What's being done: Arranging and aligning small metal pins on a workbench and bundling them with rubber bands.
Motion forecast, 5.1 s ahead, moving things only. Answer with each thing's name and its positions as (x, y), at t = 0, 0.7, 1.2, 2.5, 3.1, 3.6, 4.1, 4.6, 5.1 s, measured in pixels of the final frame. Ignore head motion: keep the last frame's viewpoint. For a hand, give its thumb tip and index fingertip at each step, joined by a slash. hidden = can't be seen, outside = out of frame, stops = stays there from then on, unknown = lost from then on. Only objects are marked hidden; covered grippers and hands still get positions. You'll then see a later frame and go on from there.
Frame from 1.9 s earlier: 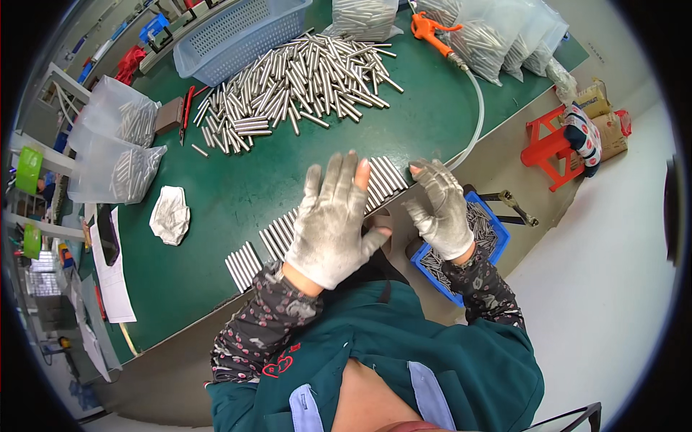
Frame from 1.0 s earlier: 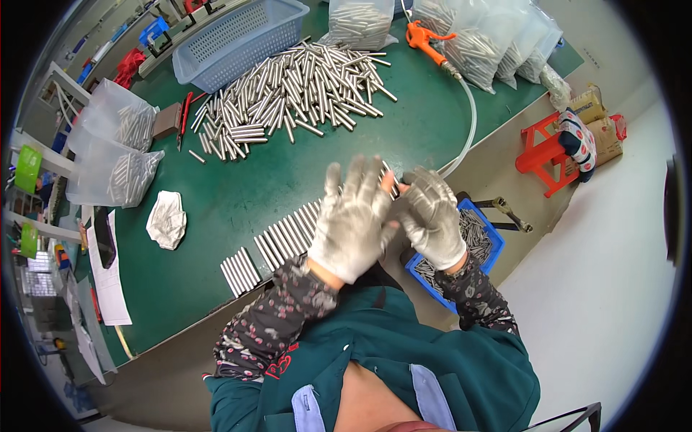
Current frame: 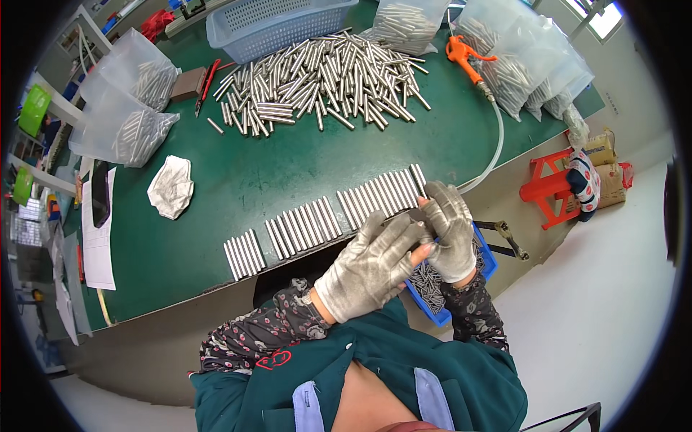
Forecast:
single metal pin: hidden hidden hidden hidden hidden hidden (305, 215) (188, 213) (201, 223)
left hand: (397, 288)/(426, 240) (380, 279)/(401, 230) (377, 277)/(395, 232) unknown
right hand: (421, 226)/(423, 202) (412, 229)/(408, 192) (410, 228)/(406, 192) (380, 230)/(392, 183) (344, 270)/(337, 240) (347, 260)/(334, 241) (391, 217)/(395, 183) (400, 197)/(406, 167) (213, 371)/(185, 347)

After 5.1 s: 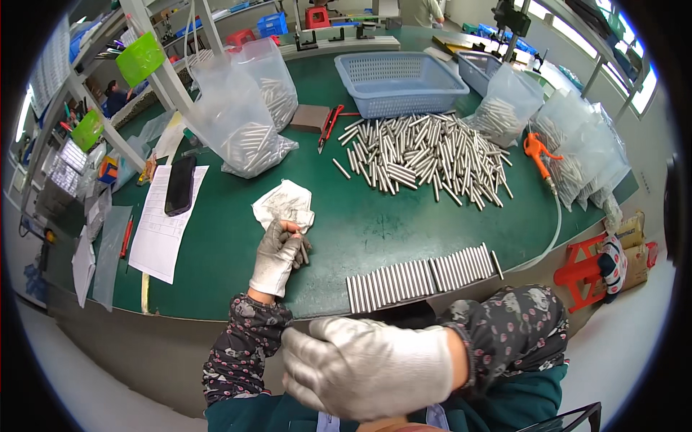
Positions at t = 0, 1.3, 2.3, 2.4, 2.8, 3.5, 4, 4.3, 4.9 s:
single metal pin: (304, 251) (296, 229) (322, 239) (321, 240) (324, 245) (328, 247) (327, 248) (321, 243) (324, 253)
brown sanding block: (310, 118) (338, 204) (344, 224) (340, 234) (345, 225) (346, 217) (343, 229) (340, 241) (345, 217)
left hand: (298, 234)/(298, 231) (303, 232)/(301, 225) (318, 243)/(319, 235) (318, 243)/(319, 235) (321, 246)/(319, 240) (322, 249)/(320, 243) (323, 249)/(321, 242) (321, 247)/(319, 241) (321, 255)/(315, 247)
right hand: (329, 388)/(300, 362) (352, 221)/(341, 182) (346, 247)/(336, 210) (345, 250)/(333, 214) (347, 248)/(337, 214) (348, 238)/(338, 206) (346, 248)/(333, 218) (344, 257)/(329, 228) (346, 241)/(337, 208)

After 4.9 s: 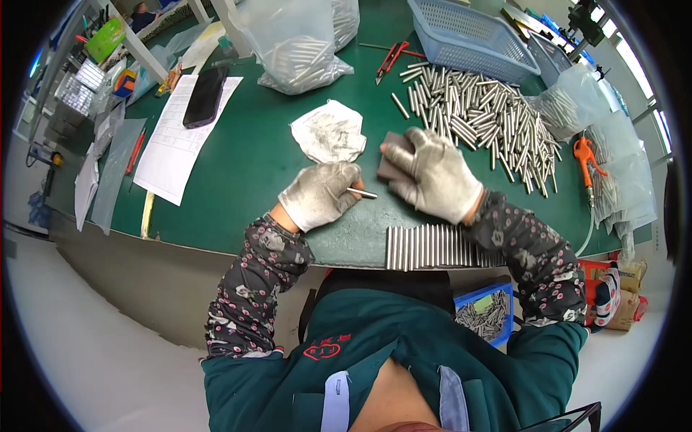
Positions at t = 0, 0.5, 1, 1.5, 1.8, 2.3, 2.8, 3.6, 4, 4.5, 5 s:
brown sanding block: (399, 159) (393, 172) (400, 161) (394, 183) (400, 161) (399, 159) (391, 174) (396, 178) (390, 180) (390, 166) (393, 134)
right hand: (391, 186)/(388, 146) (388, 194)/(383, 159) (393, 185)/(390, 146) (390, 209)/(380, 169) (396, 189)/(390, 145) (398, 188)/(387, 148) (386, 196)/(379, 163) (393, 203)/(384, 169) (389, 207)/(373, 168) (385, 184)/(389, 158) (390, 166)/(398, 105)

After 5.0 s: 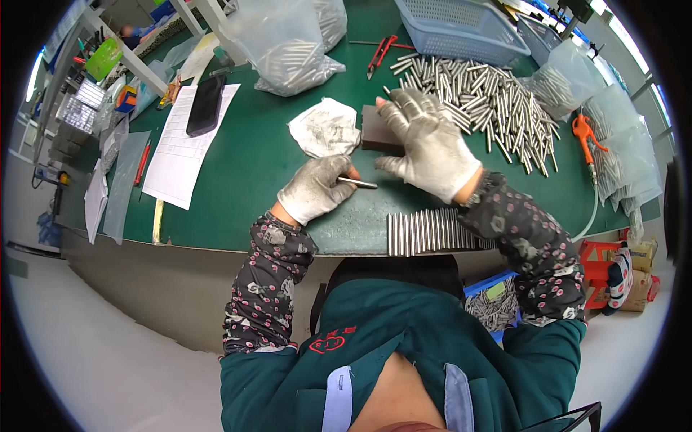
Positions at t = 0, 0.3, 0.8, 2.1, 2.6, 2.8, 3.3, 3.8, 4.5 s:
row of metal pins: (446, 230) (446, 230) (446, 230) (460, 226) (465, 227) (466, 224) (485, 233) stops
single metal pin: (358, 183) (366, 200) (379, 222) hidden hidden hidden hidden hidden hidden
orange air blow gun: (583, 133) (583, 133) (583, 133) (583, 133) (583, 133) (583, 133) (582, 135) (582, 134) (548, 269)
left hand: (351, 187)/(352, 178) (354, 208)/(352, 201) (373, 255)/(365, 195) (400, 280)/(424, 220) (401, 284)/(425, 220) (406, 281)/(426, 216) (407, 265)/(416, 203) (410, 247)/(420, 185) (577, 220)/(563, 233)
right hand: (383, 158)/(384, 99) (472, 229)/(485, 185) (491, 252)/(505, 224) (503, 254)/(524, 222) (507, 254)/(531, 223) (512, 249)/(533, 221) (575, 168)/(580, 159) (586, 167)/(586, 160) (532, 302)/(544, 288)

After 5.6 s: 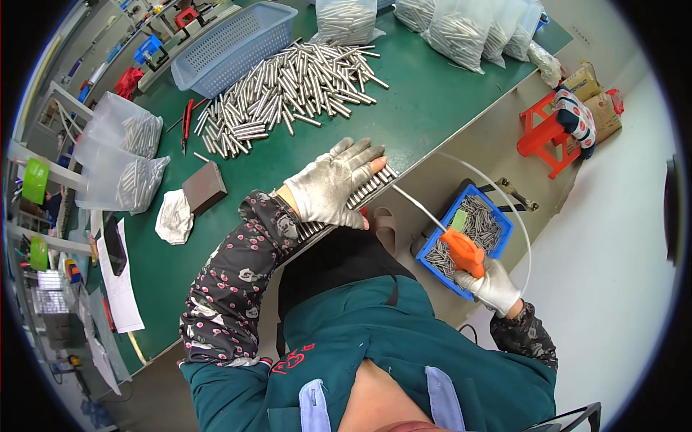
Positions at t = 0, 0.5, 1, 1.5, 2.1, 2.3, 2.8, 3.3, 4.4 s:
orange air blow gun: (463, 251) (449, 259) (460, 256) (444, 261) (428, 271) (436, 261) (435, 266) (415, 279) (394, 284)
right hand: (450, 283)/(451, 271) (443, 284)/(442, 268) (451, 280)/(453, 272) (439, 286)/(440, 273) (426, 292)/(427, 275) (430, 286)/(427, 270) (432, 292)/(432, 278) (417, 303)/(416, 283) (402, 307)/(398, 292)

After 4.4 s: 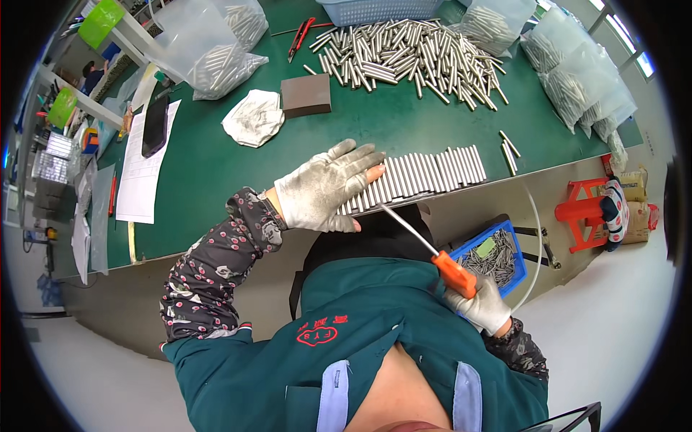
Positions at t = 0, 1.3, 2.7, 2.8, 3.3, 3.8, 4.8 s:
row of metal pins: (400, 178) (400, 178) (400, 178) (400, 178) (400, 178) (400, 178) (414, 182)
orange air blow gun: (455, 273) (462, 264) (561, 180) (576, 149) (533, 91) stops
left hand: (358, 232)/(380, 167) (358, 224)/(361, 161) (370, 218)/(377, 152) (370, 220)/(378, 152) (374, 228)/(377, 157) (364, 227)/(380, 154) unknown
right hand: (443, 300)/(443, 284) (452, 290)/(451, 269) (543, 205)/(539, 203) (560, 167)/(556, 176) (531, 106)/(538, 98) (517, 145)/(517, 138) (460, 202)/(467, 135)

